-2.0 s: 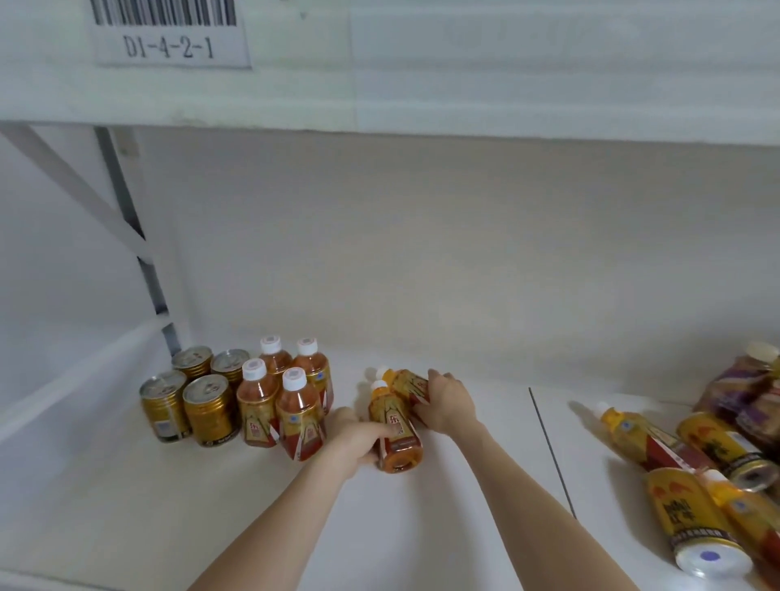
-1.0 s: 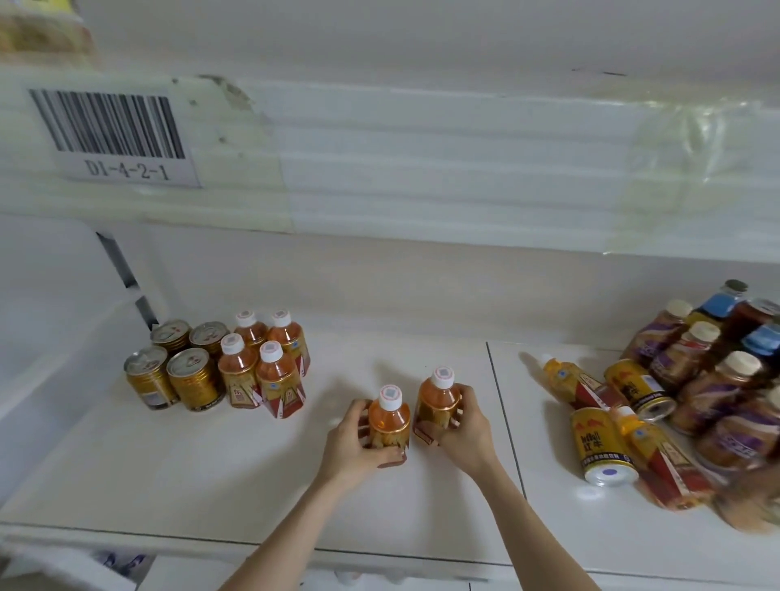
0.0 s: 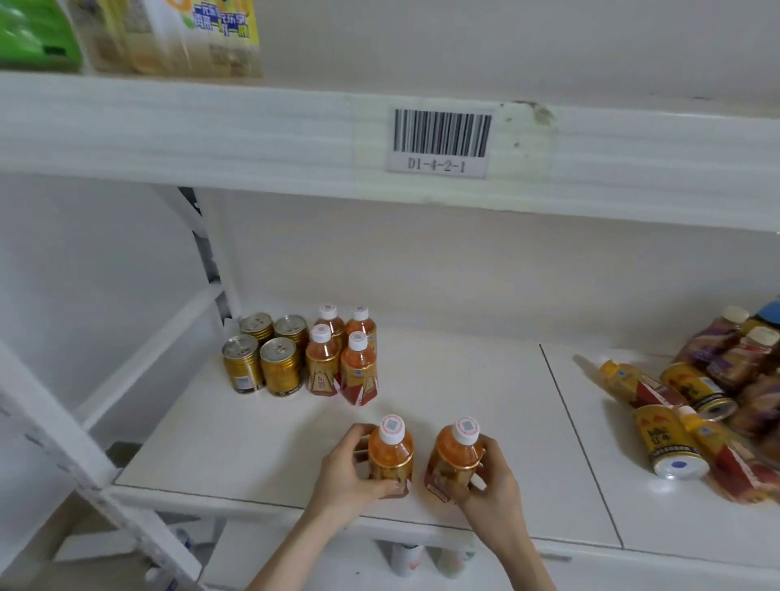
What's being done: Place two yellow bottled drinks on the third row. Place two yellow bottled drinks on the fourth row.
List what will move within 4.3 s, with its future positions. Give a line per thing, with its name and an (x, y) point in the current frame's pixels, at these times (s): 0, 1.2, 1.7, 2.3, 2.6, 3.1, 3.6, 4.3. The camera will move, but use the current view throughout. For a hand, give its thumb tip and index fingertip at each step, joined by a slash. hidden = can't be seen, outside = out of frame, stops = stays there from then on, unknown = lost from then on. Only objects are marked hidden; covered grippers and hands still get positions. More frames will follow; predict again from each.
yellow drink bottle with white cap: (390, 459) (312, 391) stops
yellow drink bottle with white cap: (455, 461) (347, 392) (353, 388) stops
yellow drink bottle with white cap: (725, 453) (725, 453) (725, 453) (725, 453) (725, 453) (725, 453) (725, 453) (709, 441)
left hand: (408, 491)/(385, 436) (320, 415)/(316, 375) (321, 411)/(319, 377) (293, 437)/(297, 402) (321, 489)/(325, 444) (435, 509)/(427, 460) (592, 528)/(576, 484) (717, 448)/(684, 418)
right hand: (439, 488)/(457, 444) (336, 413)/(353, 377) (342, 411)/(360, 373) (349, 431)/(383, 395) (382, 471)/(416, 437) (495, 500)/(516, 455) (654, 514)/(670, 472) (747, 472)/(742, 439)

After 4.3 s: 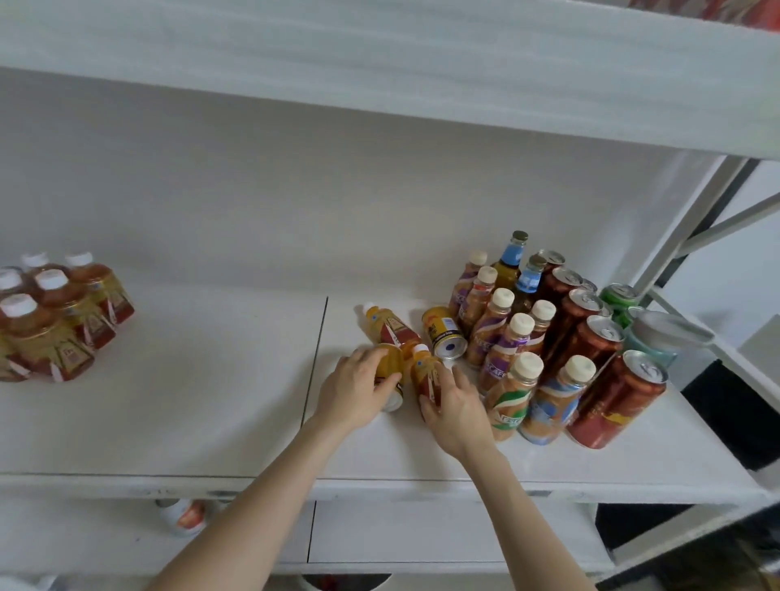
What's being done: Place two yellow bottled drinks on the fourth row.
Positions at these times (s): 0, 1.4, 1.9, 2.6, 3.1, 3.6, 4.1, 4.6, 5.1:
yellow drink bottle with white cap: (391, 328) (347, 330) (317, 388) (151, 418) outside outside outside outside outside
yellow drink bottle with white cap: (428, 373) (433, 390) (422, 412) (271, 413) (127, 411) outside outside (15, 376) (26, 373)
left hand: (397, 374)/(387, 351) (360, 351)/(340, 319) (329, 412)/(309, 370) (157, 449)/(145, 392) (10, 451)/outside outside outside outside outside
right hand: (422, 395)/(435, 366) (412, 405)/(445, 373) (397, 436)/(431, 398) (227, 442)/(271, 391) (66, 444)/(121, 385) outside outside outside/(19, 362) outside/(33, 360)

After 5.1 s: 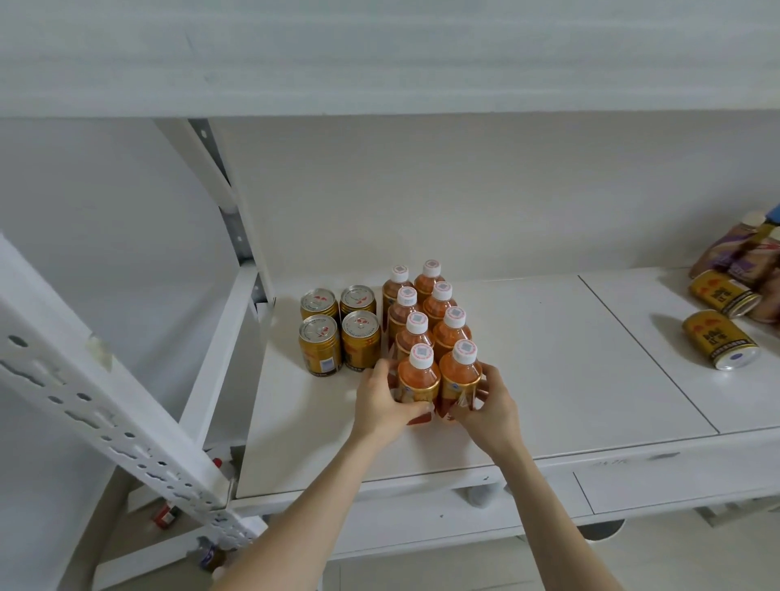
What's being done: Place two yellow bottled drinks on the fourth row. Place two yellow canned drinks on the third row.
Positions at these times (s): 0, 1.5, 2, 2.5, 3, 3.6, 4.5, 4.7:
yellow drink can: (719, 339) (719, 339) (719, 339) (719, 339) (722, 336) (721, 335) (727, 359) (741, 365)
yellow drink can: (724, 294) (724, 294) (724, 294) (724, 294) (719, 287) (726, 308) (737, 342) (746, 353)
left hand: (437, 404)/(401, 363) (565, 447)/(537, 410) (695, 453)/(667, 421) outside/(757, 378) (772, 330)/(714, 330) (765, 333)/(728, 336) outside/(740, 348) outside/(753, 353)
right hand: (445, 406)/(467, 366) (634, 440)/(628, 393) (761, 431)/(741, 398) outside (764, 302)/(761, 284) (720, 302)/(728, 288) outside outside

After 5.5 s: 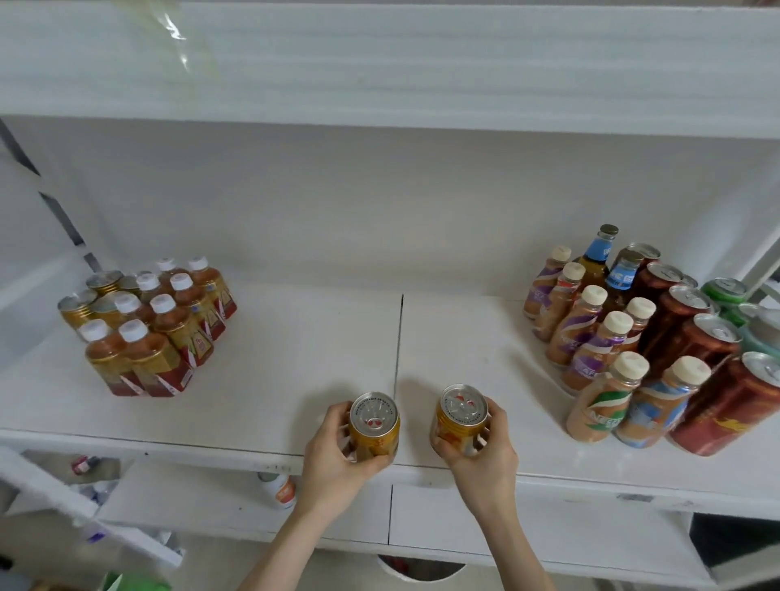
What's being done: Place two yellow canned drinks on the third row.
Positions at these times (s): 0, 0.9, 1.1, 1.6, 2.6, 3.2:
yellow drink can: (374, 426) (160, 434) (112, 430) (6, 422) (62, 353) (74, 342)
yellow drink can: (461, 419) (254, 419) (212, 419) (104, 411) (134, 359) (148, 348)
left hand: (396, 463)/(367, 412) (159, 470)/(140, 415) (103, 469)/(90, 410) outside (46, 375)/(52, 337) (59, 361)/(63, 321)
right hand: (432, 440)/(469, 400) (195, 450)/(233, 402) (142, 447)/(184, 401) (9, 436)/(67, 391) (71, 374)/(113, 352) (91, 365)/(130, 340)

